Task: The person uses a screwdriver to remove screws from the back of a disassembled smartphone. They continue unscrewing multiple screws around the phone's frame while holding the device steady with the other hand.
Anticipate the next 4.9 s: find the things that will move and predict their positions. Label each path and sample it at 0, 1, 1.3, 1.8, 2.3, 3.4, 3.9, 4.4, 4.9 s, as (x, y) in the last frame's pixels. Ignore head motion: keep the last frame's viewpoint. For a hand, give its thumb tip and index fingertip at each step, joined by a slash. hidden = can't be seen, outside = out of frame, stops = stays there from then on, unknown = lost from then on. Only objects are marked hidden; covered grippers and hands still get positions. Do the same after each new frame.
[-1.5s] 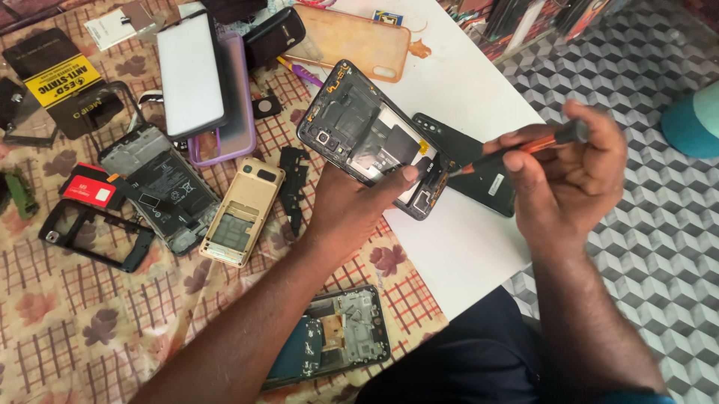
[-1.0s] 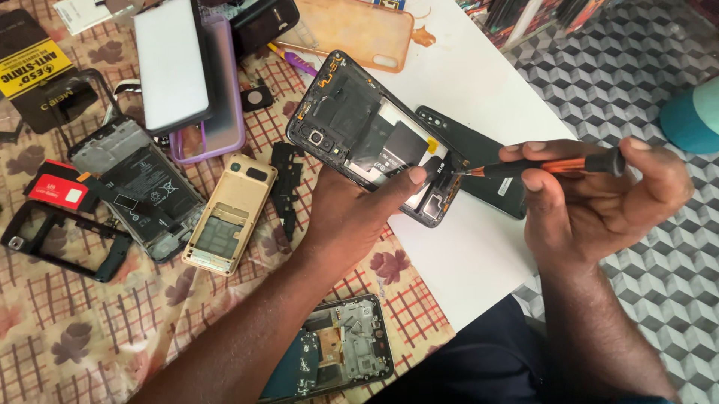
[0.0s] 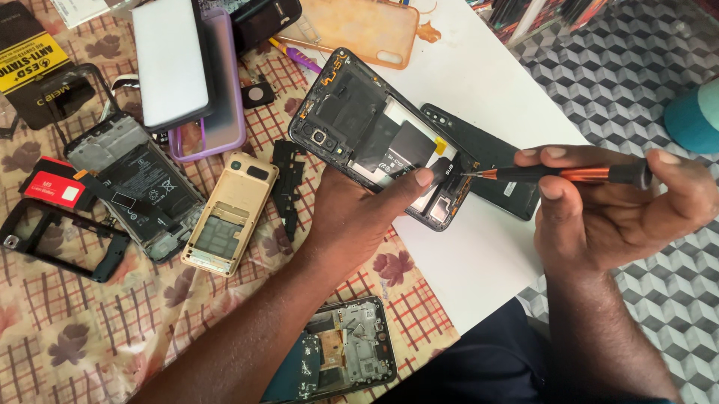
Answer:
orange and black screwdriver: (556, 174) (558, 183) (559, 189) (546, 195) (551, 192) (557, 173) (558, 175) (557, 174) (558, 167)
right hand: (554, 179)/(650, 164) (564, 191)/(655, 178) (565, 198)/(661, 185) (543, 204)/(632, 199) (535, 200)/(637, 197) (536, 180)/(644, 165) (526, 198)/(647, 169) (536, 186)/(642, 164) (537, 182)/(644, 160)

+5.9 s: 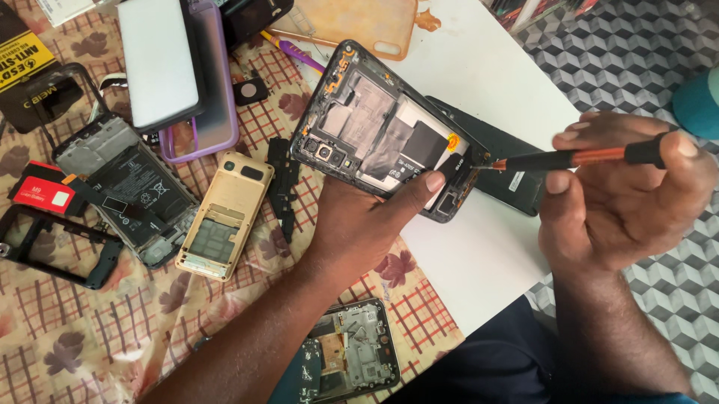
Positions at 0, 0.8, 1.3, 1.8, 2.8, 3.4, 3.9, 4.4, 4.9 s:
orange and black screwdriver: (571, 159) (598, 177) (603, 186) (601, 187) (580, 191) (584, 189) (594, 193) (596, 194) (597, 198)
right hand: (542, 176)/(669, 149) (577, 182)/outside (580, 190)/outside (580, 189)/outside (560, 195)/(701, 204) (552, 194)/(698, 196) (549, 200)/(714, 197) (544, 196)/(699, 191) (549, 206)/(718, 200)

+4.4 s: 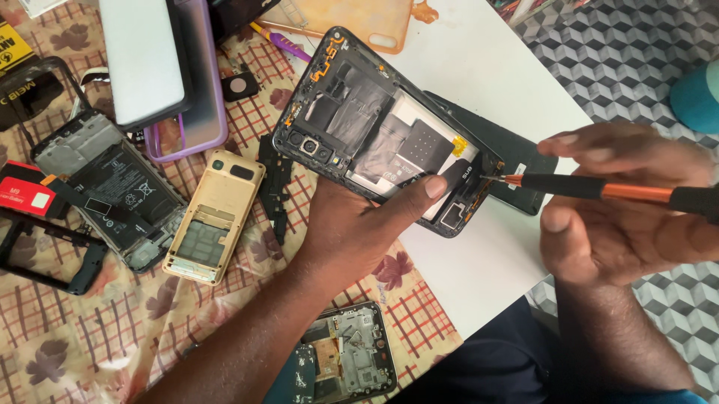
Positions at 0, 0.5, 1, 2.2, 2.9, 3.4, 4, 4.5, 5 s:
orange and black screwdriver: (600, 190) (600, 194) (600, 191) (595, 196) (592, 202) (590, 203) (586, 204) (578, 206) (580, 206)
right hand: (544, 192)/(709, 188) (550, 202)/outside (557, 189)/(715, 192) (572, 199)/(714, 201) (555, 206)/outside (553, 205)/outside (551, 205)/(707, 219) (545, 206)/(677, 209) (542, 205)/(689, 206)

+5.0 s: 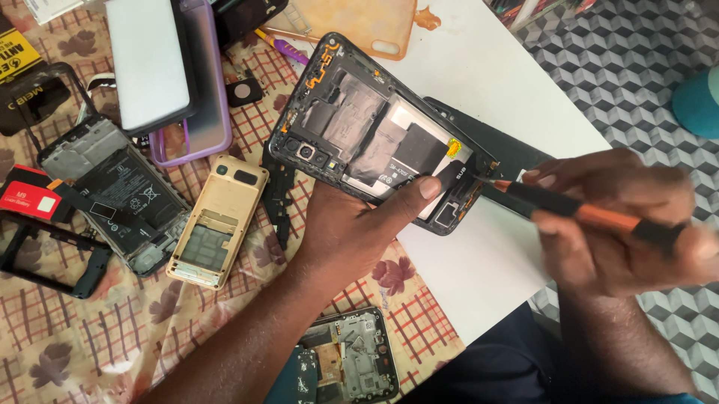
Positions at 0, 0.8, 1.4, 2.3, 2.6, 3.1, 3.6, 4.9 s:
orange and black screwdriver: (576, 210) (585, 211) (585, 206) (598, 202) (596, 201) (597, 197) stops
right hand: (540, 209)/(683, 210) (542, 218)/(688, 224) (561, 209)/(694, 212) (571, 211)/outside (575, 210)/(718, 199) (578, 202)/outside (576, 200)/outside (575, 194)/(687, 183)

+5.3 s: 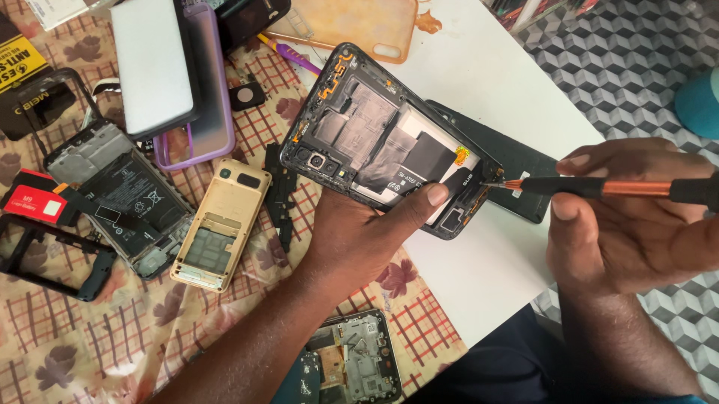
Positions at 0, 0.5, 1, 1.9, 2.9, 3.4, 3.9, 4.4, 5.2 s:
orange and black screwdriver: (601, 187) (601, 193) (605, 192) (603, 196) (606, 214) (611, 207) (600, 209) (599, 212) (598, 216)
right hand: (559, 193)/outside (560, 200)/outside (563, 204)/outside (572, 199)/outside (563, 210)/(711, 218) (564, 206)/(712, 212) (565, 203)/outside (555, 207)/(713, 227) (557, 209)/(702, 228)

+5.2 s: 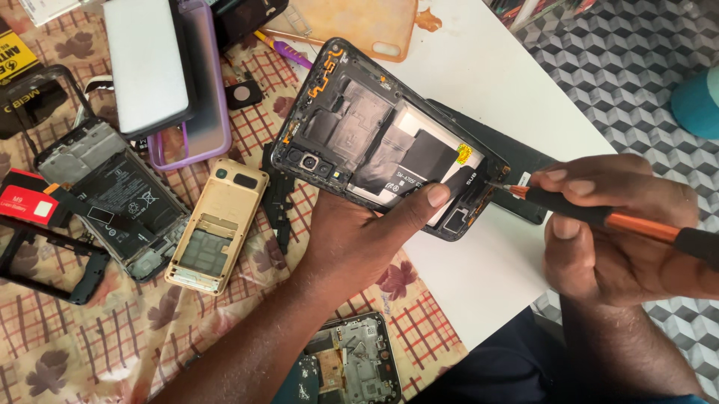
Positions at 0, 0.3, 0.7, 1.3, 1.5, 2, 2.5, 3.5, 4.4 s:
black smartphone with back removed: (390, 139) (394, 141) (394, 142) (400, 147) (397, 146) (399, 150) (406, 152) (429, 187) (437, 204)
orange and black screwdriver: (607, 219) (618, 206) (616, 214) (629, 203) (643, 204) (590, 204) (640, 214) (653, 235) (647, 244)
left hand: (441, 191)/(440, 169) (443, 194)/(444, 168) (444, 195)/(444, 169) (449, 199)/(445, 166) (448, 197)/(443, 164) (446, 199)/(440, 167) (456, 203)/(448, 174) (461, 237)/(453, 214) (463, 250)/(464, 217)
right hand: (563, 211)/(716, 233) (568, 202)/(711, 199) (565, 206)/(688, 205) (569, 197)/(694, 181) (580, 196)/(706, 189) (534, 192)/(558, 187) (607, 204)/(593, 171) (600, 242)/(659, 211) (598, 252)/(647, 220)

